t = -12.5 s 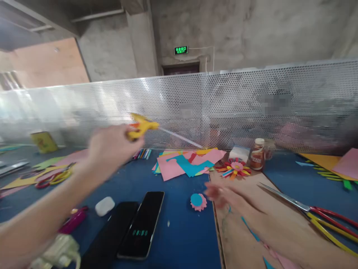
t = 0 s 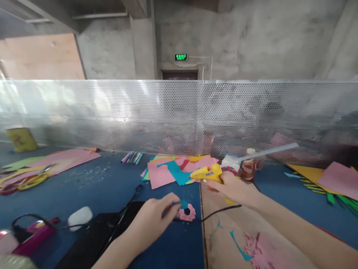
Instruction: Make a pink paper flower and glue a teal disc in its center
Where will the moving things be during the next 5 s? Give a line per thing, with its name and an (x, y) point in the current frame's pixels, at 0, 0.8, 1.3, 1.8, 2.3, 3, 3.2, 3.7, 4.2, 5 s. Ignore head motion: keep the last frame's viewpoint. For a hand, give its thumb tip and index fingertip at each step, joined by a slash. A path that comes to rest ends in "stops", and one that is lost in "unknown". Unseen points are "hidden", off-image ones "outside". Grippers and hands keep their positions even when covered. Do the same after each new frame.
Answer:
yellow hot glue gun: (210, 174) (168, 139) (112, 146) (8, 161) stops
teal paper disc: (183, 204) (165, 158) (181, 174) (194, 187) (205, 197) (192, 199) (187, 207) (186, 208) stops
left hand: (179, 204)/(179, 210) (167, 156)/(166, 161) unknown

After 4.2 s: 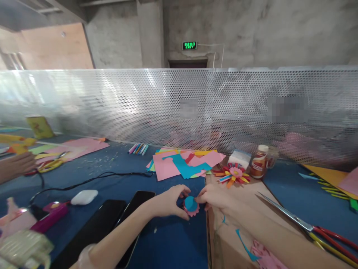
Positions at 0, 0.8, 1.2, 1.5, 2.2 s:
left hand: (189, 221)/(191, 194) (190, 220)/(192, 195) (191, 210)/(192, 196) (191, 203)/(191, 196) (192, 221)/(197, 196)
right hand: (195, 201)/(194, 203) (197, 201)/(198, 205) (196, 201)/(199, 205) (195, 201)/(200, 204) (207, 192)/(207, 196)

